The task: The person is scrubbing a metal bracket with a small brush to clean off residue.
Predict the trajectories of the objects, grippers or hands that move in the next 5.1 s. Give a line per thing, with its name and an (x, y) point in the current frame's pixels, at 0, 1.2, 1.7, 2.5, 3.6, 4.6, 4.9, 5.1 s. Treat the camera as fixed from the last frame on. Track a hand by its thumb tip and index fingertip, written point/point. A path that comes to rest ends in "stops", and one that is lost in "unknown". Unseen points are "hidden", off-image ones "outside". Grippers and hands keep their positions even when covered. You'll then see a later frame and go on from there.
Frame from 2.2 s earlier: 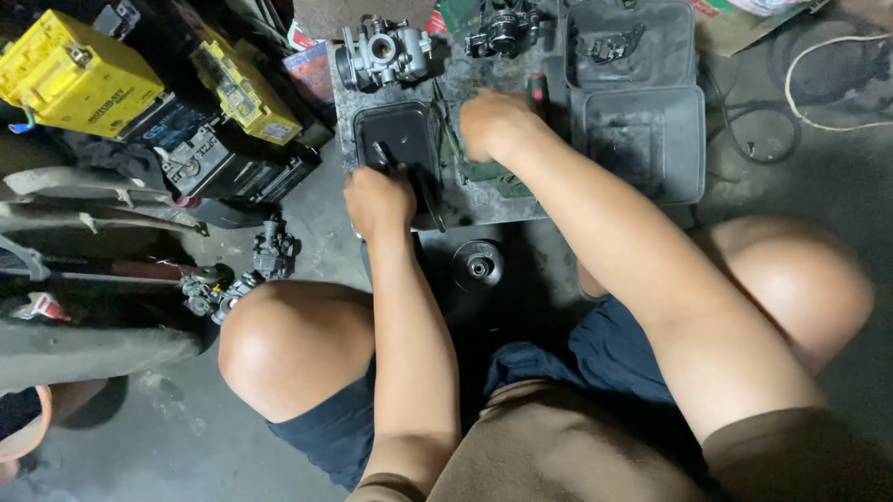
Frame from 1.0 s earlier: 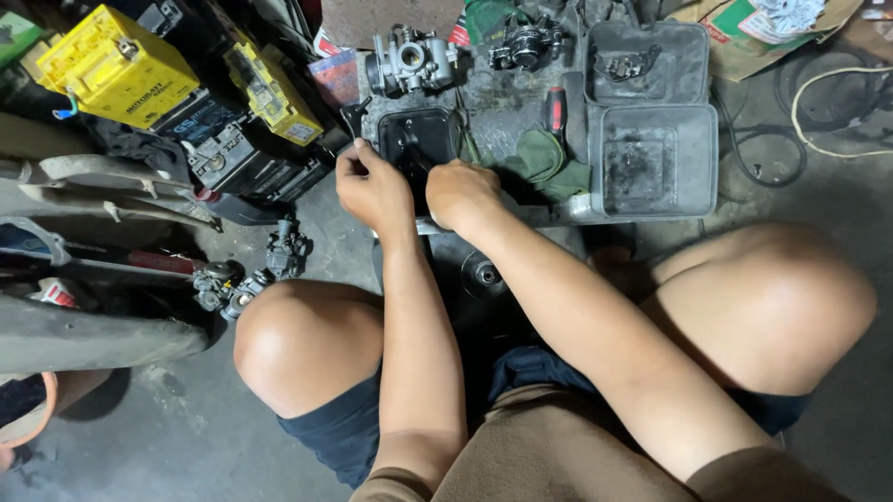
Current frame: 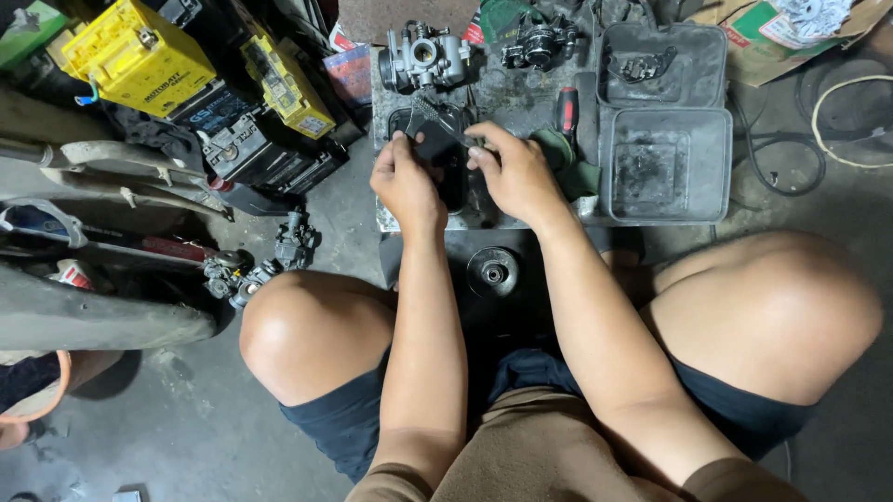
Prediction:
curved metal bracket: (410, 125) (388, 137) (412, 113) (422, 142) (401, 125) (435, 117) (438, 117) (432, 113)
small green-handled brush: (460, 135) (440, 157) (482, 133) (495, 139) (466, 140) (487, 123) (497, 123) (494, 123)
left hand: (397, 135)/(416, 139) (379, 138)/(399, 148) (399, 122)/(417, 142) (413, 133)/(424, 152) (387, 127)/(413, 140) (434, 131)/(434, 128) (436, 132)/(438, 128) (426, 130)/(432, 127)
right hand: (474, 152)/(463, 137) (462, 169)/(444, 168) (494, 146)/(474, 141) (514, 146)/(495, 141) (478, 152)/(458, 145) (500, 135)/(482, 125) (506, 133)/(492, 120) (506, 137)/(489, 129)

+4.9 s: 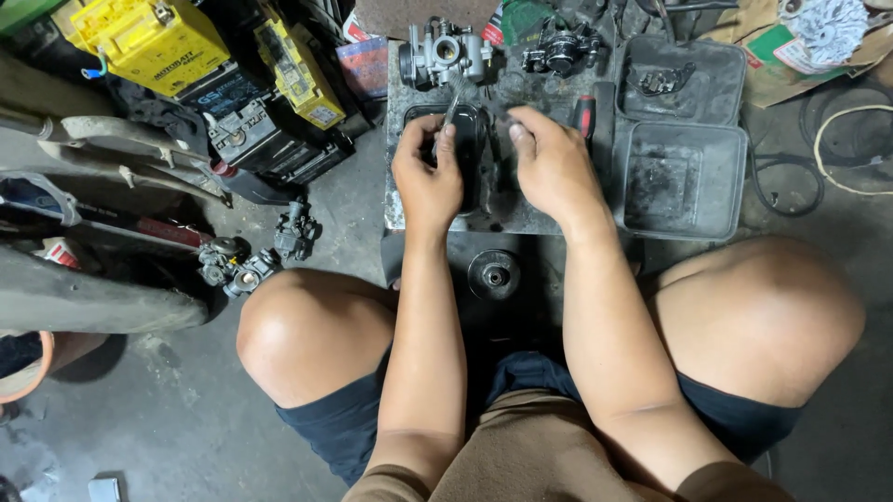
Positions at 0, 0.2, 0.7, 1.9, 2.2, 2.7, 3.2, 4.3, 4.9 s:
curved metal bracket: (451, 112) (445, 107) (432, 102) (471, 132) (474, 130) (485, 131) (515, 141) (483, 134) (435, 105)
small green-handled brush: (508, 121) (505, 121) (499, 123) (535, 137) (527, 136) (528, 134) (557, 89) (566, 78) (529, 85)
left hand: (448, 126)/(449, 123) (438, 124)/(444, 121) (427, 115)/(437, 122) (476, 135)/(456, 130) (479, 139)/(465, 135) (489, 138)/(476, 135) (522, 149)/(510, 142) (432, 124)/(388, 115) (446, 121)/(447, 97)
right hand: (518, 132)/(504, 118) (518, 135)/(501, 127) (511, 139)/(494, 131) (534, 142)/(533, 137) (532, 144)/(534, 139) (537, 142)/(540, 137) (550, 113)/(543, 119) (534, 109)/(526, 107) (492, 121)/(491, 115)

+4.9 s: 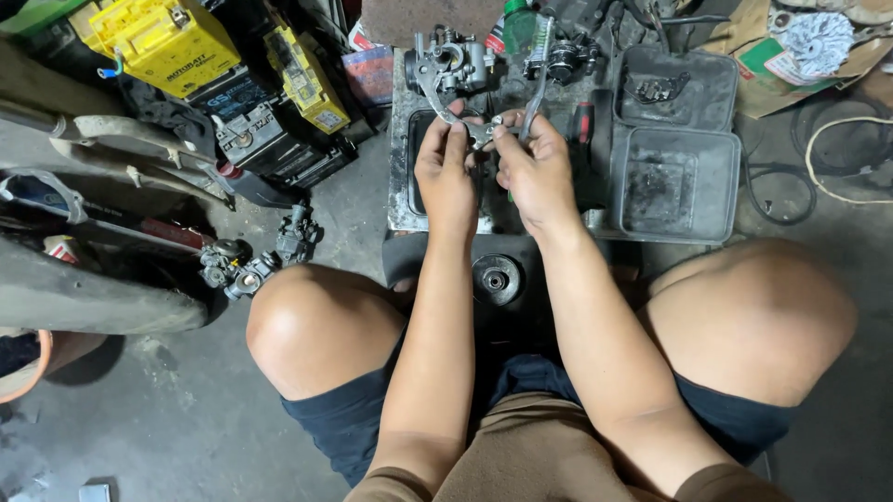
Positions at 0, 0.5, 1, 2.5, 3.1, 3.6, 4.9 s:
curved metal bracket: (446, 113) (420, 116) (473, 110) (457, 112) (449, 111) (477, 117) (452, 112)
small green-handled brush: (537, 95) (505, 147) (510, 141) (502, 133) (493, 135) (535, 115) (524, 132)
left hand: (456, 128)/(458, 106) (423, 127)/(423, 104) (458, 134)/(477, 121) (443, 124)/(464, 136) (442, 125)/(467, 127) (478, 131)/(477, 112) (432, 119)/(452, 145)
right hand: (501, 128)/(501, 123) (523, 157)/(512, 157) (526, 145)/(514, 148) (513, 146)/(505, 150) (505, 145)/(495, 151) (544, 129)/(533, 132) (536, 141)/(529, 166)

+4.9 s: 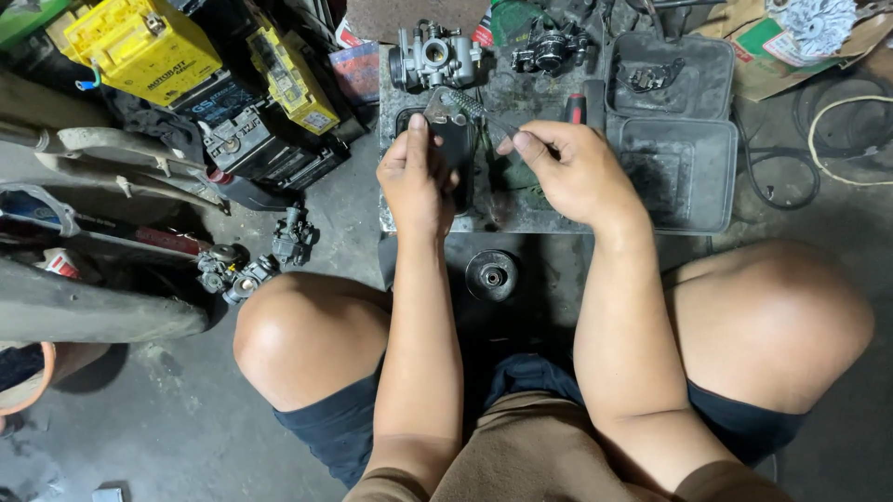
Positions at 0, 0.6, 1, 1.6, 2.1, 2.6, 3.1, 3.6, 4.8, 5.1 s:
curved metal bracket: (434, 110) (441, 106) (433, 102) (426, 104) (420, 108) (432, 114) (491, 125) stops
small green-handled brush: (508, 130) (491, 137) (491, 132) (507, 126) (498, 124) (500, 124) (539, 111) (525, 129) (539, 115) (536, 114)
left hand: (413, 119)/(436, 144) (423, 118)/(439, 133) (413, 116)/(437, 138) (400, 116)/(428, 138) (396, 118)/(422, 139) (406, 119)/(430, 141) (482, 134)/(485, 123) (482, 139)/(479, 130) stops
right hand: (520, 138)/(515, 165) (512, 143)/(502, 147) (511, 138)/(505, 134) (522, 131)/(508, 143) (522, 132)/(506, 150) (522, 132)/(505, 148) (542, 119)/(530, 137) (540, 137)/(539, 140) (559, 119)/(555, 125) (553, 119)/(547, 126)

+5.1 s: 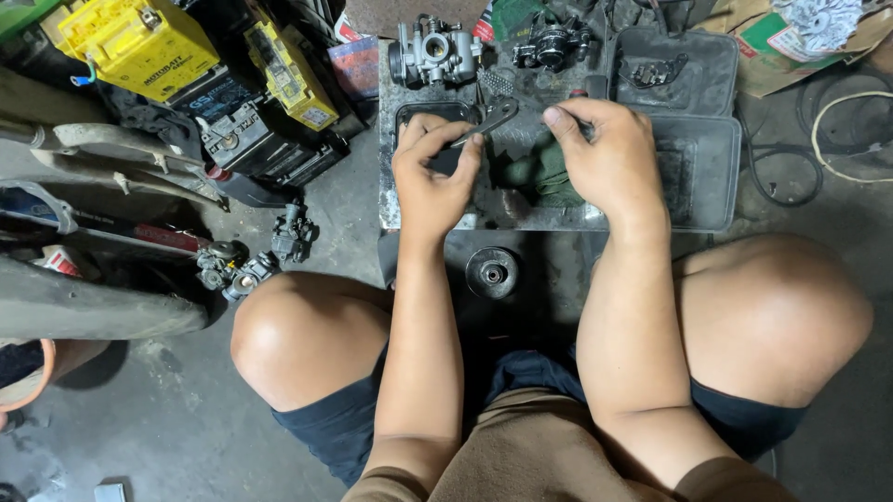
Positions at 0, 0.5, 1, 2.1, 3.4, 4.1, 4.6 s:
curved metal bracket: (487, 121) (475, 130) (488, 135) (491, 131) (484, 124) (497, 143) (511, 154)
small green-handled brush: (537, 107) (533, 114) (533, 113) (542, 127) (546, 117) (549, 119) (558, 105)
left hand: (478, 133)/(477, 128) (468, 135)/(459, 136) (475, 144)/(467, 145) (497, 139)/(478, 135) (486, 133)/(467, 130) (501, 146)/(483, 144) (516, 156)/(499, 156)
right hand: (554, 112)/(548, 120) (553, 123)/(542, 129) (551, 119)/(542, 129) (559, 137)/(563, 141) (562, 128)/(569, 136) (571, 127)/(568, 137) (568, 118)/(570, 125)

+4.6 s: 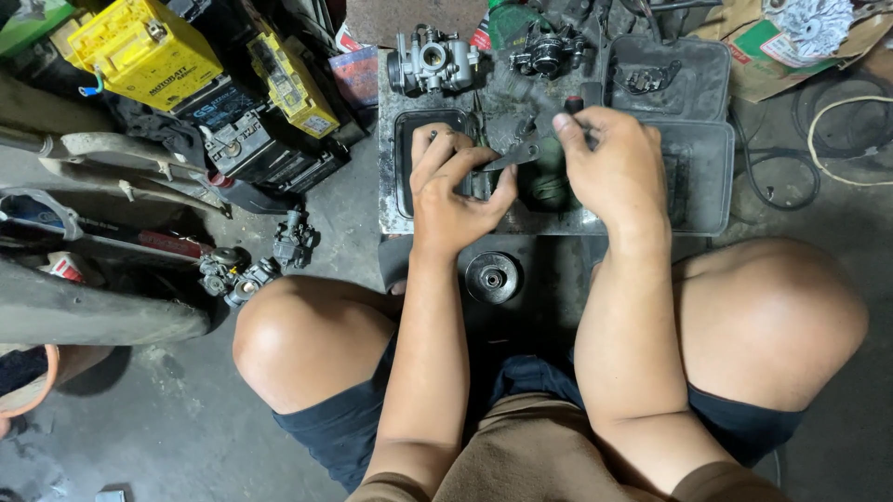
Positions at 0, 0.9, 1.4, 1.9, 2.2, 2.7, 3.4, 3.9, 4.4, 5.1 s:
curved metal bracket: (508, 158) (470, 127) (429, 118) (458, 109) (465, 114) (460, 112) (448, 109) (442, 106) (448, 116) (454, 126)
small green-handled brush: (554, 110) (523, 87) (518, 132) (503, 128) (524, 106) (520, 111) (513, 119) (532, 111) (517, 118) (517, 130)
left hand: (513, 160)/(496, 160) (445, 128)/(443, 107) (438, 133)/(432, 106) (457, 135)/(462, 111) (465, 139)/(473, 113) (455, 130)/(468, 122) (437, 123)/(452, 126) (426, 124)/(443, 133) (442, 127)/(454, 143) (450, 134)/(461, 149)
right hand: (564, 122)/(566, 130) (517, 125)/(513, 122) (514, 134)/(505, 132) (517, 139)/(514, 134) (529, 118)/(531, 115) (531, 126)/(533, 123) (529, 132)/(526, 125) (547, 123)/(540, 125) (542, 130)/(531, 126) (539, 139)/(526, 136)

